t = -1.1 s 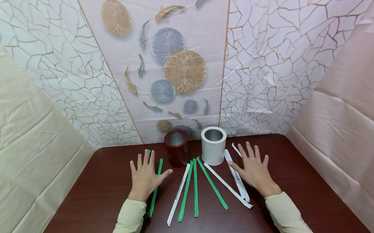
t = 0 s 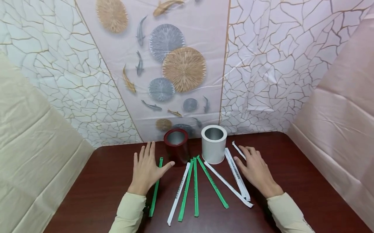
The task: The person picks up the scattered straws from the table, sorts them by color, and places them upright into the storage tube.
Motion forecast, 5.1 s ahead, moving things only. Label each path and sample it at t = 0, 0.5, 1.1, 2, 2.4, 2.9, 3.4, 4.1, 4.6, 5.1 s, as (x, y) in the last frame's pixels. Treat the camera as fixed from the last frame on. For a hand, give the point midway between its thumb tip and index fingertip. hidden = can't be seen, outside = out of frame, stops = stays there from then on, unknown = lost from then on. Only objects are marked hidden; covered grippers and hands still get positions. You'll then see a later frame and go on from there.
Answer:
green wrapped straw: (213, 182) (213, 182) (213, 182) (212, 183) (210, 179) (202, 132) (187, 103) (171, 140) stops
left hand: (167, 151) (179, 133) (184, 135) stops
right hand: (241, 151) (234, 155) (217, 165) (216, 180) (214, 178) (205, 133) (189, 109) (179, 132) (198, 145) (202, 180)

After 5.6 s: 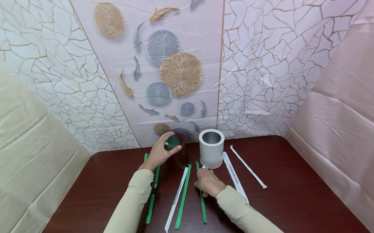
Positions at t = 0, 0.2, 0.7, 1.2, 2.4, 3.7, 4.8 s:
green wrapped straw: (202, 193) (202, 191) (202, 162) (188, 107) (177, 134) stops
green wrapped straw: (184, 197) (184, 197) (184, 197) (184, 197) (184, 197) (192, 197) (184, 123)
right hand: (202, 184) (203, 183) (205, 156) (191, 109) (189, 135) (195, 192) (187, 122)

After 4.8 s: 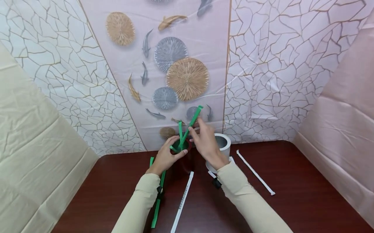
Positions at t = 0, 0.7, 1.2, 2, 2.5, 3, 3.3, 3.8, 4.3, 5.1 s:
green wrapped straw: (191, 127) (191, 144) (187, 144) (190, 143) stops
white wrapped straw: (182, 203) (182, 203) (182, 203) (182, 203) (182, 203) (182, 203) (182, 203) (181, 204) (185, 196) (210, 120)
left hand: (188, 142) (188, 143) (188, 142) (188, 143) (188, 143) (177, 147) (179, 171) (187, 194) (192, 190) (215, 119)
right hand: (193, 126) (201, 135) (194, 138) (218, 127) (219, 139) stops

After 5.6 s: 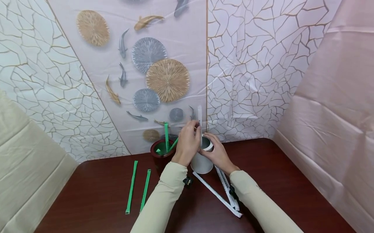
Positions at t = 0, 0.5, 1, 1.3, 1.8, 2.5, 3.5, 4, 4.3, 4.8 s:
white wrapped straw: (217, 195) (217, 195) (217, 195) (217, 195) (216, 198) (192, 191) (201, 133) (210, 142) stops
left hand: (204, 125) (205, 133) (202, 158) (200, 181) (208, 186) (195, 177) (204, 134) (199, 143) (199, 144) (203, 141)
right hand: (204, 141) (205, 142) (204, 141) (203, 141) (203, 141) (203, 141) (203, 141) (203, 141) (204, 141) (211, 138)

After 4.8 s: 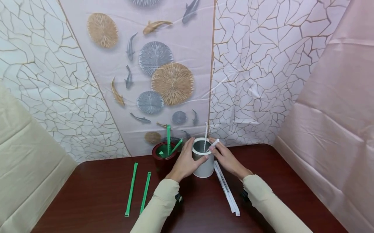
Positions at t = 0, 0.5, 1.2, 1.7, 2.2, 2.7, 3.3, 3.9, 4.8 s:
thin white wrapped straw: hidden (238, 175) (238, 175) (240, 177) (240, 176) (233, 136) (214, 125) (206, 146) (206, 146)
right hand: (212, 142) (222, 144) (238, 168) (241, 174) (240, 171) (234, 133) (216, 123) (203, 148) (229, 170)

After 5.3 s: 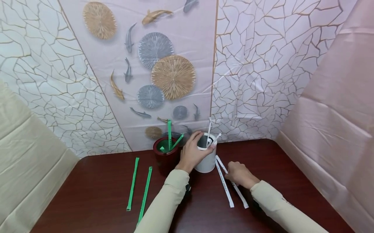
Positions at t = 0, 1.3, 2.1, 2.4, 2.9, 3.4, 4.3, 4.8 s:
white wrapped straw: (232, 182) (203, 120) (200, 123) (200, 126) (202, 133) stops
white wrapped straw: (224, 183) (224, 183) (224, 183) (224, 183) (224, 183) (224, 183) (229, 182) (235, 136)
right hand: (232, 176) (205, 118) (201, 123) (202, 126) (204, 121) (228, 147) (227, 171) (238, 127)

